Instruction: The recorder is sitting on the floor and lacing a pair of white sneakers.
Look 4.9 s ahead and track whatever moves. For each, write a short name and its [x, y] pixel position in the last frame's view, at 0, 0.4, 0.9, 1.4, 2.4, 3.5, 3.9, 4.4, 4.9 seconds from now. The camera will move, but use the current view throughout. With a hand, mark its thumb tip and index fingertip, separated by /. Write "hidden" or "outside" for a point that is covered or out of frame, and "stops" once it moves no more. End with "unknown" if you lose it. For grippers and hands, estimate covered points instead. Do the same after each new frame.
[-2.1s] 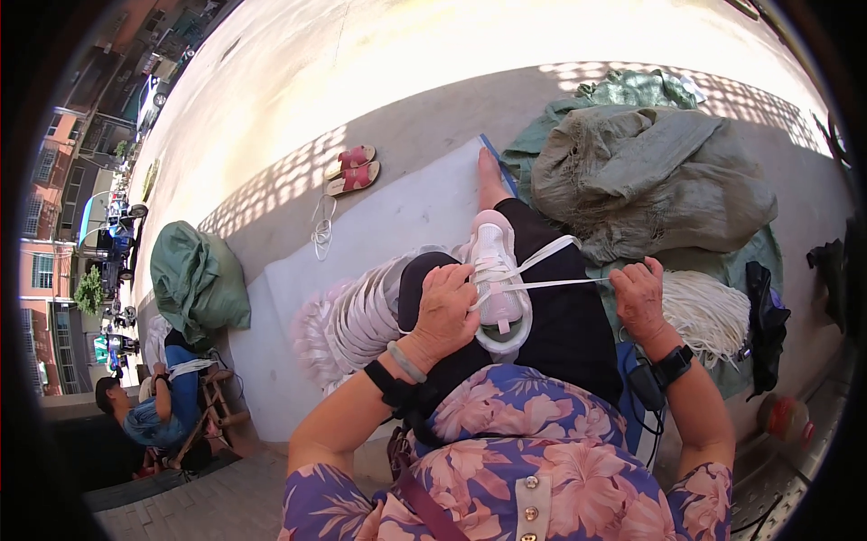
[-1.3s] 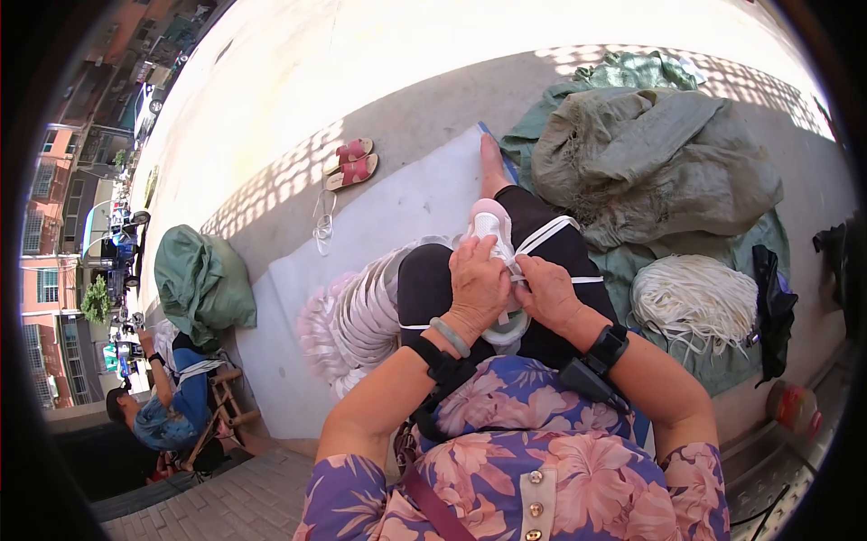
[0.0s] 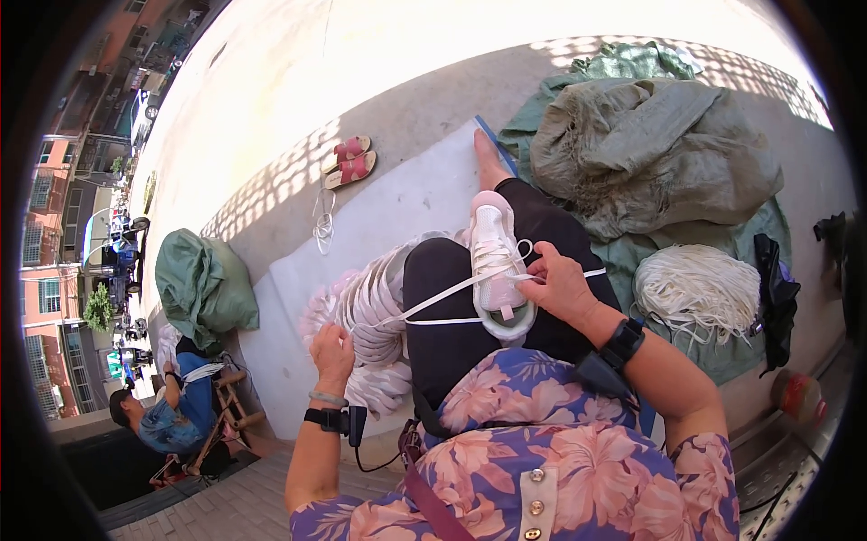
white shoelace: [481, 275] [496, 265] [496, 262] [489, 279] [485, 272] [489, 309] [463, 292] [459, 288] [504, 257]
left hand: [348, 339]/[344, 334] [467, 285]/[466, 273] [480, 301]/[474, 297] [435, 349]/[430, 350] [428, 314]/[425, 322] [451, 312]/[457, 304] [403, 308]/[411, 303] [390, 308]/[389, 301] [444, 284]/[448, 271]
right hand: [526, 280]/[534, 252] [526, 244]/[524, 246] [522, 245]/[519, 258] [522, 284]/[525, 258] [530, 271]/[525, 250] [497, 256]/[477, 269] [490, 243]/[487, 272] [500, 278]/[485, 271] [554, 208]/[511, 199]

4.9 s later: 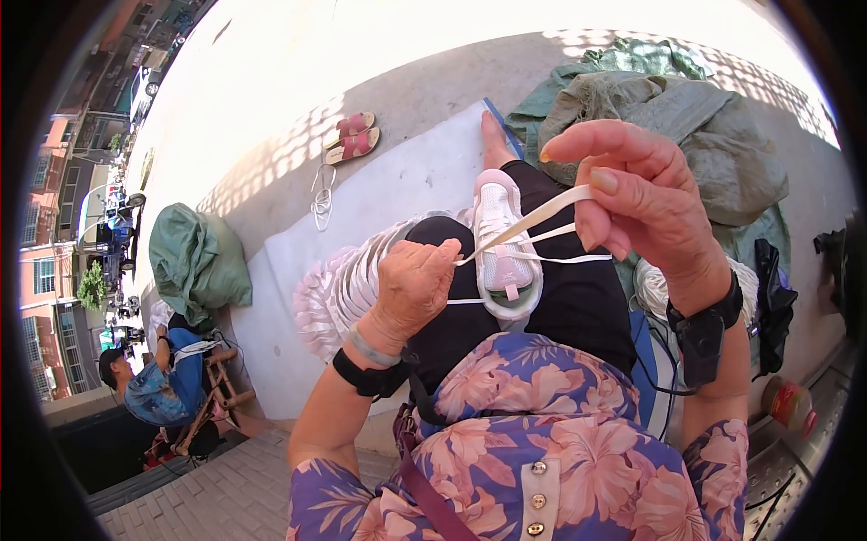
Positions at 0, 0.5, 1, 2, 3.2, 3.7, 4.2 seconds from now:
white shoelace: [522, 230] [560, 227] [510, 241] [503, 232] [502, 239] [502, 253] [482, 261]
left hand: [451, 258]/[457, 244] [482, 261]/[481, 252] [487, 262]/[480, 255] [497, 262]/[494, 254] [499, 266]/[493, 259] [446, 266]/[439, 272] [390, 287]/[383, 276]

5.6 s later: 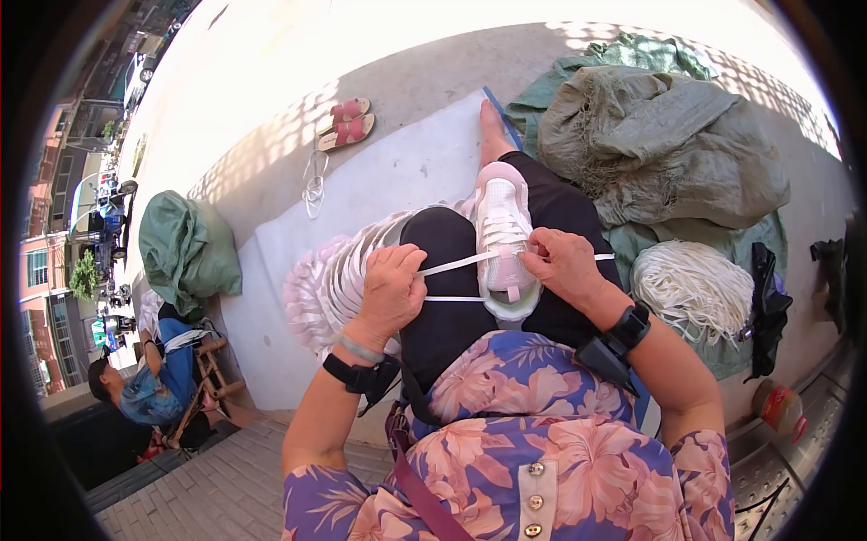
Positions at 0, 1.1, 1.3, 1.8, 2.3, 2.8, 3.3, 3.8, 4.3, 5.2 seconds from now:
white shoelace: [493, 250] [502, 249] [501, 250] [505, 246] [506, 242] [506, 243] [507, 242] [506, 236] [505, 236] [498, 230]
left hand: [418, 276]/[423, 257] [329, 283]/[327, 286] [290, 285]/[291, 295] [469, 271]/[467, 278] [464, 250]/[465, 266] [462, 249]/[465, 267] [461, 251]/[463, 262] [473, 260]/[472, 261] [473, 248]/[476, 250] [490, 281]/[475, 258]
right hand: [529, 253]/[536, 249] [669, 226]/[668, 225] [695, 213]/[695, 223] [555, 257]/[553, 265] [555, 243]/[552, 239] [554, 239]/[551, 244] [547, 239]/[550, 240] [532, 243]/[544, 242] [528, 260]/[546, 257] [500, 269]/[501, 264]

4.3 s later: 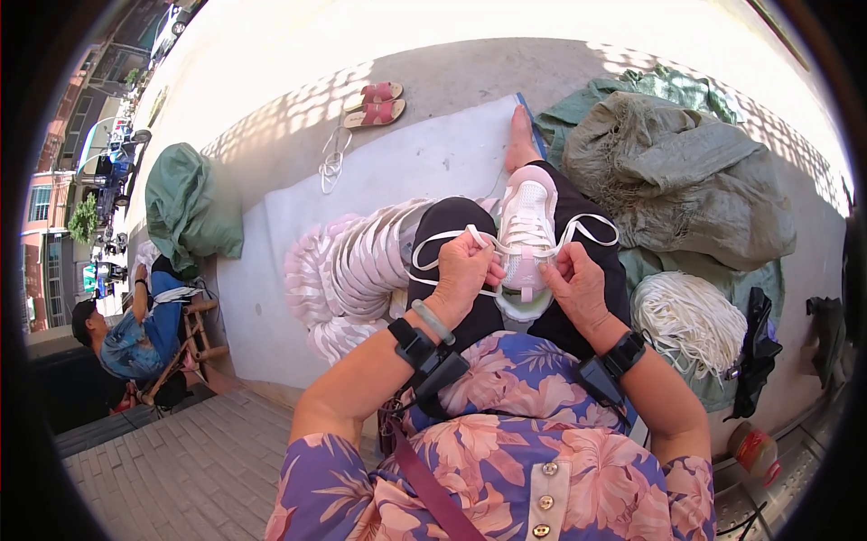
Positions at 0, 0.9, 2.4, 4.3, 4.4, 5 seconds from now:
white shoelace: [526, 238] [520, 231] [525, 242] [543, 223] [543, 223] [517, 241]
left hand: [493, 245]/[496, 247] [503, 280]/[492, 255] [482, 238]/[483, 233] [531, 262]/[531, 246] [532, 261]/[531, 246] [420, 271]/[418, 270]
right hand: [545, 265]/[562, 265] [516, 269]/[519, 264] [617, 302]/[616, 297] [541, 266]/[545, 243] [542, 266]/[545, 243] [549, 269]/[562, 233]

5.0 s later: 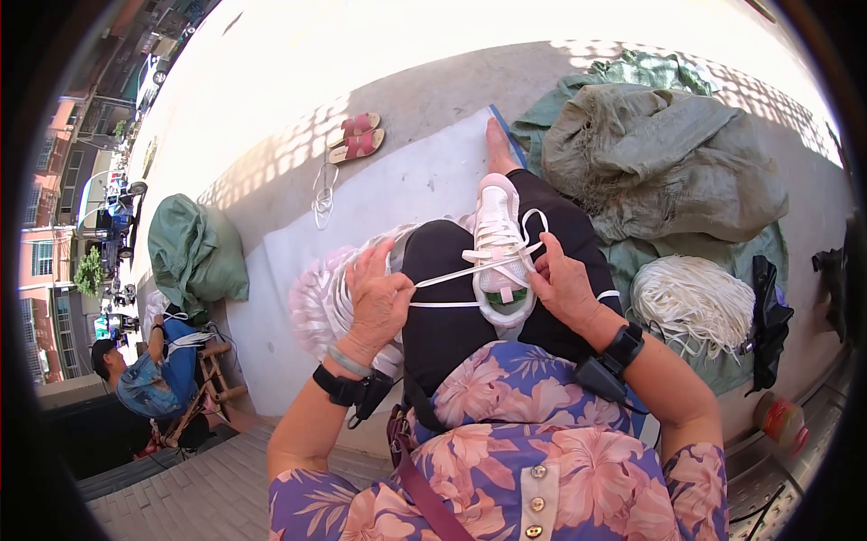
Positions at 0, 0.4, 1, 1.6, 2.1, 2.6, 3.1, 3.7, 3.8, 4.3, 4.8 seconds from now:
left hand: [409, 295]/[407, 294] [387, 312]/[383, 296] [486, 279]/[473, 264] [468, 281]/[461, 278] [399, 297]/[399, 297] [381, 319]/[378, 329] [474, 274]/[475, 279] [465, 272]/[468, 280] [465, 271]/[468, 281] [460, 271]/[459, 274] [470, 264]/[470, 261]
right hand: [533, 275]/[541, 237] [532, 275]/[543, 236] [534, 276]/[540, 241] [559, 284]/[561, 275] [625, 262]/[624, 258] [629, 269]/[631, 282] [536, 263]/[536, 275] [549, 255]/[551, 253] [549, 254]/[551, 252] [542, 260]/[543, 258] [540, 265]/[552, 266]

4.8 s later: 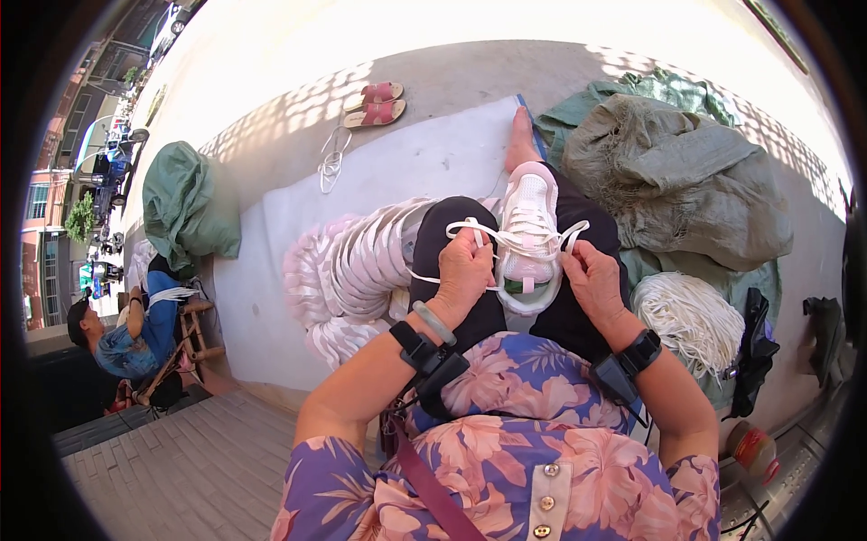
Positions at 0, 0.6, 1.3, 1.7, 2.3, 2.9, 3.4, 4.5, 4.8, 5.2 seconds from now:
white and pink sneaker: [530, 239] [530, 238] [528, 225] [529, 223] [527, 222] [526, 226] [544, 216] [519, 226] [538, 235] [538, 232]
white shoelace: [527, 237] [528, 234] [529, 218] [530, 215] [530, 217] [528, 230] [548, 218] [517, 220] [524, 245] [523, 227]
left hand: [491, 247]/[491, 243] [495, 245]/[494, 238] [499, 227]/[491, 220] [508, 227]/[496, 219] [504, 250]/[498, 238] [495, 247]/[496, 233] [542, 248]/[546, 242] [513, 257]/[515, 268] [482, 290]/[481, 300] [496, 266]/[495, 274]
right hand: [561, 259]/[572, 262] [563, 263]/[572, 269] [564, 241]/[570, 255] [549, 242]/[551, 239] [514, 245]/[516, 245] [578, 277]/[582, 278] [587, 253]/[587, 252] [533, 258]/[538, 249] [578, 255]/[570, 249] [548, 285]/[570, 242]

